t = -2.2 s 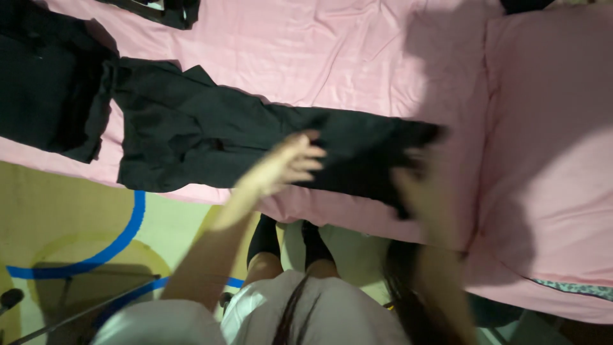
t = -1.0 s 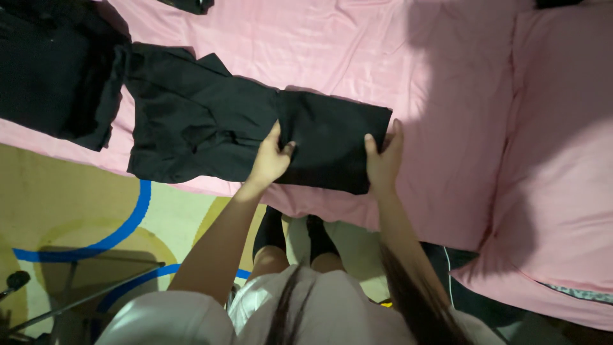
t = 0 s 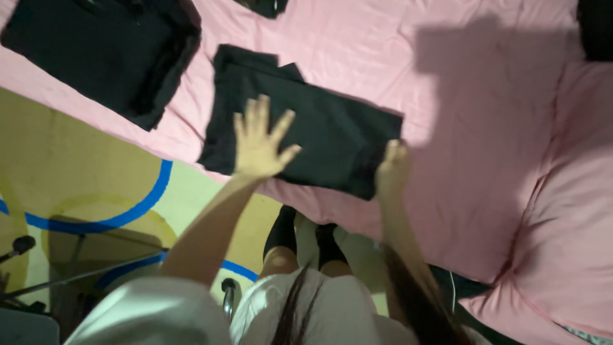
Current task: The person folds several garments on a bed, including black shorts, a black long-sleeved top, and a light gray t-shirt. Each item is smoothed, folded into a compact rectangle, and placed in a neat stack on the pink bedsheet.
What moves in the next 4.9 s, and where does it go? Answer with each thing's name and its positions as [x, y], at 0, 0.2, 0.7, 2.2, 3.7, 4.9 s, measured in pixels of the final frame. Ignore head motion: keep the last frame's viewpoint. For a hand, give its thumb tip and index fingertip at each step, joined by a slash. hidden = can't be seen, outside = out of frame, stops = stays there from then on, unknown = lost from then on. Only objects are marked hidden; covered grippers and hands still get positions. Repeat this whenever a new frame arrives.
black trousers: [299, 127] [313, 130] [331, 135] [265, 97] outside outside
left hand: [298, 147]/[289, 109] [316, 158]/[308, 116] [315, 160]/[305, 117] [281, 126]/[264, 90] [133, 278]/[232, 234] [122, 228]/[42, 154]
right hand: [393, 147]/[396, 146] [421, 161]/[431, 151] [383, 152]/[401, 128] [277, 135]/[285, 92] [477, 324]/[482, 214] [255, 256]/[247, 215]

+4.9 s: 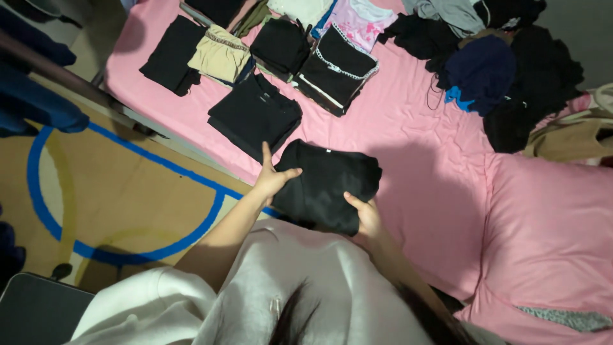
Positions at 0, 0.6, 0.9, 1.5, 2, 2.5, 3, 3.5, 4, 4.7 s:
black trousers: [326, 187] [325, 113] [349, 27] [345, 40] [342, 47] [348, 42] stops
left hand: [299, 172]/[264, 145] [302, 121]/[299, 124] [328, 37]/[326, 39] [328, 51]/[326, 52] [324, 56]/[315, 54] [300, 85]/[293, 72] [288, 156]/[289, 147] [294, 169]/[309, 160] [310, 187]/[331, 179] [312, 183]/[329, 171]
right hand: [346, 193]/[340, 183] [340, 136]/[340, 131] [365, 60]/[367, 63] [358, 59]/[362, 66] [353, 68]/[360, 73] [382, 131]/[380, 131] [431, 201]/[416, 187] [444, 245]/[425, 221] [443, 271]/[421, 242] [484, 286]/[456, 251]

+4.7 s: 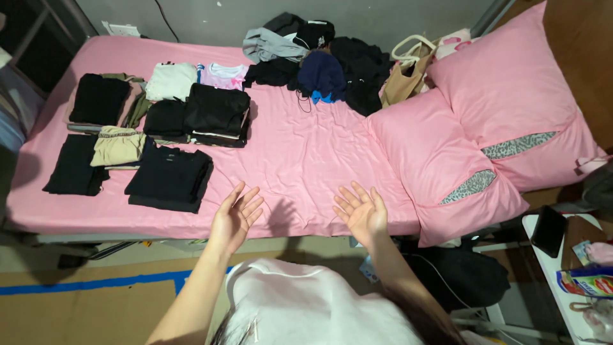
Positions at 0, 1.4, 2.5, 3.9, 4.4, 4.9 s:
black shorts: [364, 98] [364, 98] [364, 98] [364, 98] [347, 118] [298, 138]
left hand: [233, 194]/[243, 183] [220, 220]/[231, 212] [255, 199]/[259, 192] [331, 136]/[331, 128] [340, 120]/[338, 119] [274, 133]/[287, 137]
right hand: [373, 189]/[351, 182] [367, 214]/[349, 210] [379, 209]/[365, 202] [320, 160]/[338, 141] [320, 163]/[336, 144] [305, 187]/[314, 174]

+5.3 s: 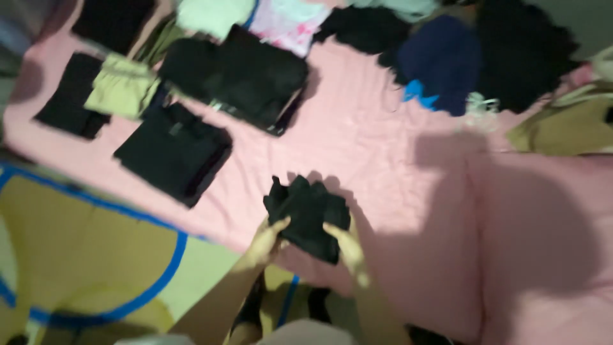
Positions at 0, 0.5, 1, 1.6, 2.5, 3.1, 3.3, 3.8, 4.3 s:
black shorts: [307, 217] [265, 178] [259, 177] [255, 186] stops
black short-sleeved bodysuit: [364, 29] [364, 29] [364, 29] [364, 29] [361, 108] [368, 225] [405, 259] [420, 308] outside
left hand: [288, 213]/[291, 205] [243, 189]/[225, 177] [303, 198]/[301, 164] [346, 158]/[334, 113] [342, 160]/[332, 123] [355, 219]/[359, 213] [388, 261]/[394, 259] [383, 296]/[399, 293] unknown
right hand: [321, 238]/[333, 216] [289, 189]/[310, 173] [316, 190]/[329, 180] [370, 117]/[380, 102] [354, 144]/[361, 131] [352, 262]/[363, 244] [380, 265]/[412, 241] [509, 308]/[518, 274] outside

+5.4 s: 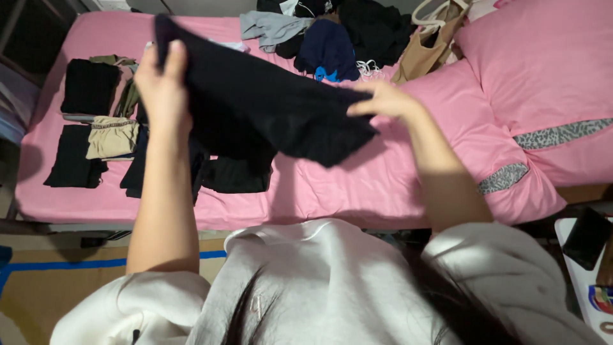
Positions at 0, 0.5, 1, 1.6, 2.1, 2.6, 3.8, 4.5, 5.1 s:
black short-sleeved bodysuit: [263, 105] [327, 130] [311, 132] [296, 120] [290, 124] [330, 134] [321, 116] [327, 111] [395, 127]
left hand: [176, 43]/[179, 42] [261, 135]/[225, 83] [305, 96]/[306, 95] [251, 86]/[249, 88] [236, 80]/[238, 77] [306, 106]/[301, 94] [251, 74]/[240, 74] [280, 56]/[288, 42] [347, 75]/[347, 69]
right hand: [356, 112]/[351, 97] [322, 90]/[313, 81] [326, 116]/[317, 68] [328, 85]/[325, 87] [319, 90]/[314, 90] [348, 56]/[346, 67] [402, 42]/[405, 24] [400, 98]/[400, 87] [437, 117]/[438, 111]

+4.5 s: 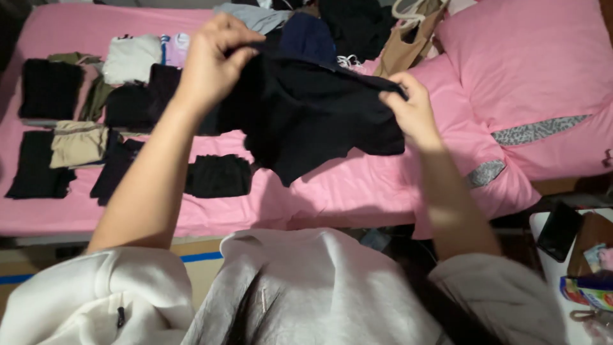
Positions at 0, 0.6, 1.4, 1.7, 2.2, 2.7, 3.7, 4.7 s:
black short-sleeved bodysuit: [306, 110] [379, 123] [308, 132] [307, 141] [318, 169] [321, 161] [327, 177] [336, 177]
left hand: [253, 54]/[260, 40] [330, 71]/[330, 65] [262, 158]/[265, 149] [282, 204]/[288, 190] [286, 224]/[290, 221] [289, 175]/[282, 169] [302, 140]/[295, 132] [288, 195]/[292, 189]
right hand: [380, 97]/[380, 86] [419, 115]/[421, 109] [303, 175]/[301, 162] [357, 183]/[352, 169] [378, 197]/[373, 185] [383, 177]/[387, 180] [369, 170]/[374, 162] [384, 162]/[382, 157]

